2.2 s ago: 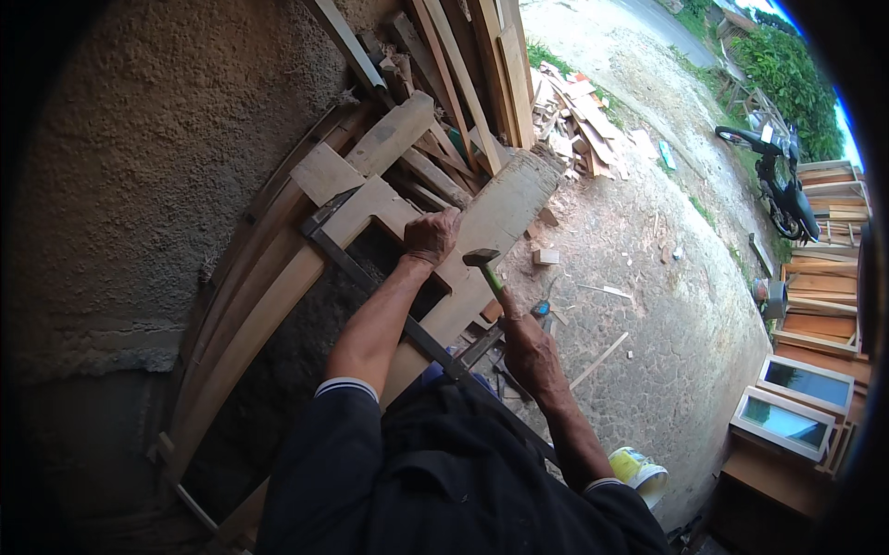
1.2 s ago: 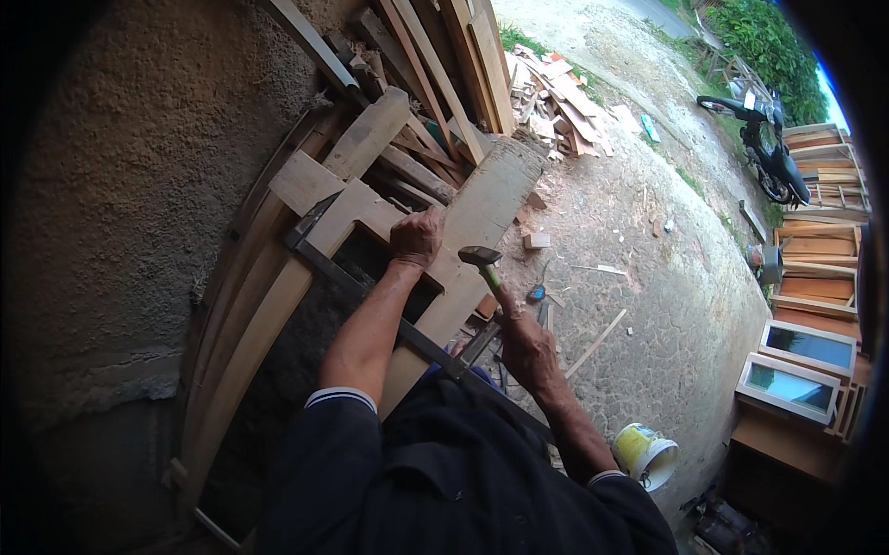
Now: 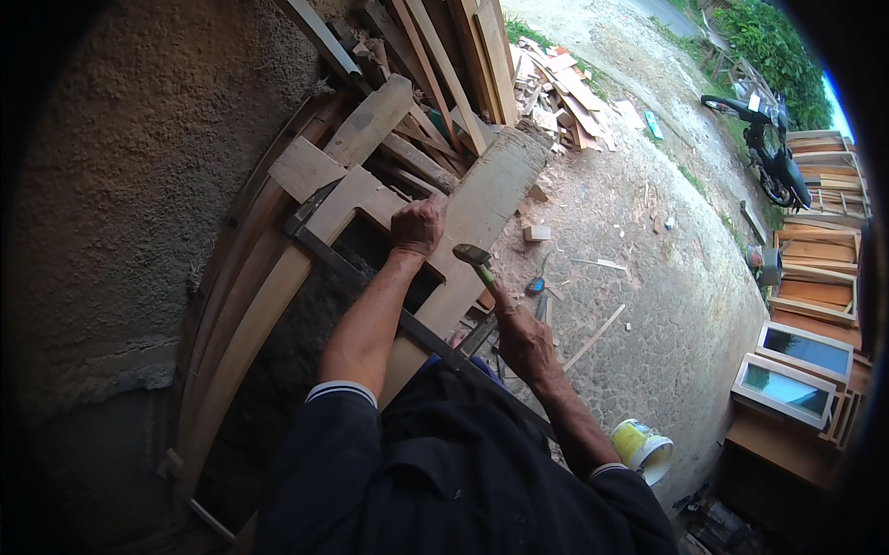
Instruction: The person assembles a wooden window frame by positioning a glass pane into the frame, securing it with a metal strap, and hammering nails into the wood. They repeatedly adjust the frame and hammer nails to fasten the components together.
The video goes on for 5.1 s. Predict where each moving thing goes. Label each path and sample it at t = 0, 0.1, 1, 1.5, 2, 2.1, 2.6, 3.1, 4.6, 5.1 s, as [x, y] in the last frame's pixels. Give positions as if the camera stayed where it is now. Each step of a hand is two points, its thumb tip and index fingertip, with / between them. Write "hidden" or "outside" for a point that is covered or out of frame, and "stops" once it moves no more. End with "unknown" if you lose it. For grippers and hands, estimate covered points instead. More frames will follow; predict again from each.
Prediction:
green-handled hammer: [489, 280] [488, 281] [489, 258] [486, 261] [476, 261] [476, 262] [511, 279] [485, 293] [478, 293] [478, 301]
left hand: [444, 203]/[436, 207] [444, 203]/[436, 207] [441, 242]/[458, 252] [424, 261]/[436, 262] [450, 281]/[452, 280] [445, 277]/[446, 275] [445, 271]/[443, 267] [448, 273]/[446, 268] [452, 215]/[440, 219] [453, 214]/[438, 220]
right hand: [506, 319]/[492, 280] [509, 321]/[494, 281] [467, 288]/[467, 279] [464, 284]/[466, 283] [461, 285]/[461, 282] [463, 284]/[461, 278] [496, 306]/[496, 288] [499, 334]/[493, 291] [498, 335]/[485, 295] [498, 336]/[483, 297]

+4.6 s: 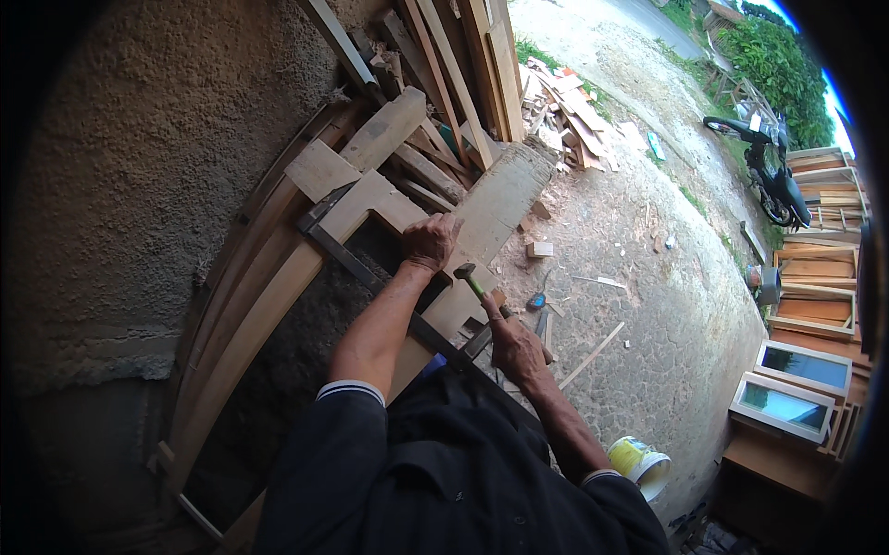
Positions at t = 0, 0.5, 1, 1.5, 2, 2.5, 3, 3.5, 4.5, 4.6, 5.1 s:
green-handled hammer: [483, 297] [483, 304] [489, 304] [493, 288] [484, 271] [490, 274] [490, 265] [523, 287] [501, 296] [499, 295] [496, 289]
left hand: [460, 222]/[448, 226] [461, 221]/[447, 227] [460, 221]/[448, 226] [448, 216]/[447, 218] [453, 276]/[450, 255] [453, 286]/[452, 275] [462, 286]/[460, 281] [459, 273]/[456, 269] [460, 277]/[460, 271] [459, 277]/[460, 271] [470, 227]/[451, 231]
right hand: [501, 339]/[489, 298] [501, 340]/[488, 301] [502, 342]/[491, 298] [500, 328]/[493, 287] [462, 294]/[466, 289] [472, 291]/[473, 290] [472, 284]/[474, 281] [502, 309]/[501, 298] [507, 334]/[498, 292] stops

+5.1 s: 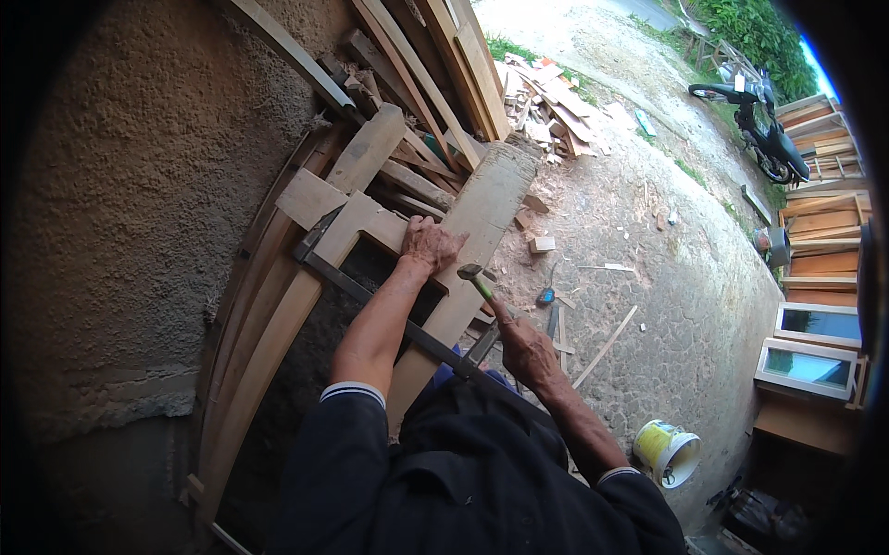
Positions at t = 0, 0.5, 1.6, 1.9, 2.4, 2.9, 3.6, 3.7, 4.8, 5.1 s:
green-handled hammer: [488, 294] [487, 302] [491, 303] [508, 278] [498, 208] [492, 228] stops
long metal bar clamp: [465, 368] [465, 368] [465, 368] [465, 368] [465, 368] [465, 368] [447, 362] [448, 362] [460, 367] [464, 369]
left hand: [461, 234]/[444, 240] [460, 233]/[440, 245] [462, 235]/[442, 247] [465, 236]/[446, 243] [462, 272]/[450, 245] [447, 259]/[437, 242] [486, 308]/[480, 297] [487, 306]/[479, 297] [498, 300]/[485, 300] [502, 303]/[492, 302]
right hand: [510, 341]/[498, 297] [507, 342]/[496, 299] [512, 341]/[495, 301] [514, 309]/[519, 270] [486, 230]/[498, 203] [497, 333]/[493, 327] [493, 341]/[483, 326] [495, 341]/[485, 324] [507, 353]/[494, 336] [517, 349]/[516, 319]

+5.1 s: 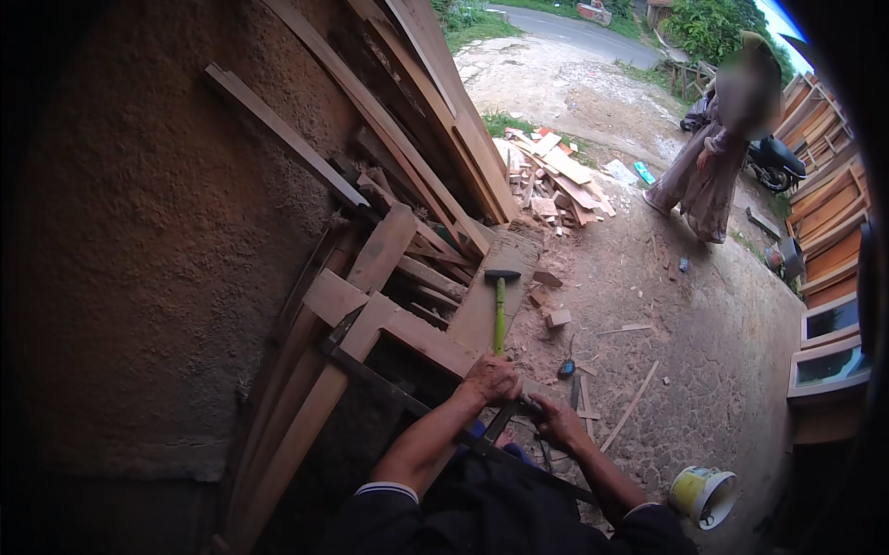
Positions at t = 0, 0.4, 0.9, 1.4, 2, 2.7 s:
right hand: [534, 424]/[532, 396] [537, 424]/[523, 414] [534, 430]/[521, 423] [539, 421]/[532, 418] [562, 417]/[555, 424] [517, 471]/[518, 466]

